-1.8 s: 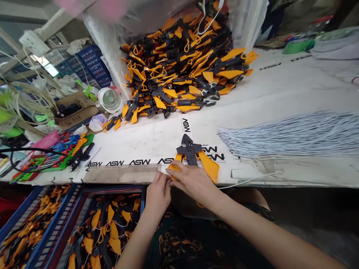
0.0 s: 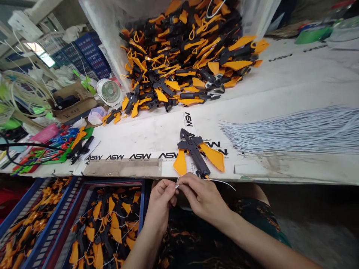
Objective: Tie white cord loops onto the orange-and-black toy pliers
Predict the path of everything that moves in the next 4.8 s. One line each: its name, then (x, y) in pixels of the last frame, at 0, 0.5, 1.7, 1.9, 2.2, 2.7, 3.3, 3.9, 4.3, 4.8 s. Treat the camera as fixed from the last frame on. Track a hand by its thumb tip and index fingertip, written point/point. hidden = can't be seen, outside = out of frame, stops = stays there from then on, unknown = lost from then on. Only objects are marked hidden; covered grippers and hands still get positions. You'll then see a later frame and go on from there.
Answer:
orange-and-black toy pliers: (195, 155) (195, 155) (195, 155) (195, 155) (195, 155) (195, 155) (188, 153) (189, 149) stops
white cord: (212, 180) (217, 179) (209, 180) (210, 180) (214, 179) (197, 177) (228, 174) (198, 181) (215, 175) (218, 171)
left hand: (175, 183)/(176, 192) (177, 186)/(180, 187) (170, 187)/(169, 190) (171, 190)/(171, 182) (167, 190)/(171, 189) (182, 209)/(179, 185) (202, 185)/(205, 168) (203, 162)/(203, 165) (210, 163)/(207, 166) (213, 166)/(211, 168)
right hand: (181, 186)/(179, 190) (181, 185)/(183, 187) (176, 187)/(180, 193) (176, 186)/(181, 193) (178, 188)/(180, 193) (225, 181)/(213, 176) (262, 172)/(254, 168) (214, 199)/(198, 190) (236, 190)/(221, 184) (226, 172)/(218, 169)

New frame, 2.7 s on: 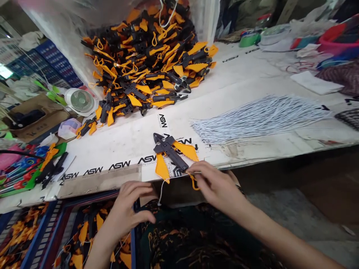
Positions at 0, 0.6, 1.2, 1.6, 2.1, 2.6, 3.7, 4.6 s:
orange-and-black toy pliers: (173, 155) (164, 155) (164, 152) (164, 151) (164, 151) (163, 151) (162, 162) (161, 160)
white cord: (171, 179) (197, 170) (172, 181) (187, 172) (190, 168) (189, 163) (176, 183) (178, 182)
left hand: (160, 213)/(156, 190) (177, 184)/(178, 167) (176, 162)/(177, 165) (183, 162)/(181, 165) (186, 164)/(186, 166) (186, 160)/(187, 158) (173, 186)/(174, 189) (175, 189)/(180, 188)
right hand: (194, 177)/(184, 174) (221, 163)/(215, 160) (186, 197)/(172, 191) (205, 184)/(192, 180) (196, 168)/(191, 166) (197, 161)/(195, 163) (179, 185)/(176, 189) (177, 184)/(179, 191)

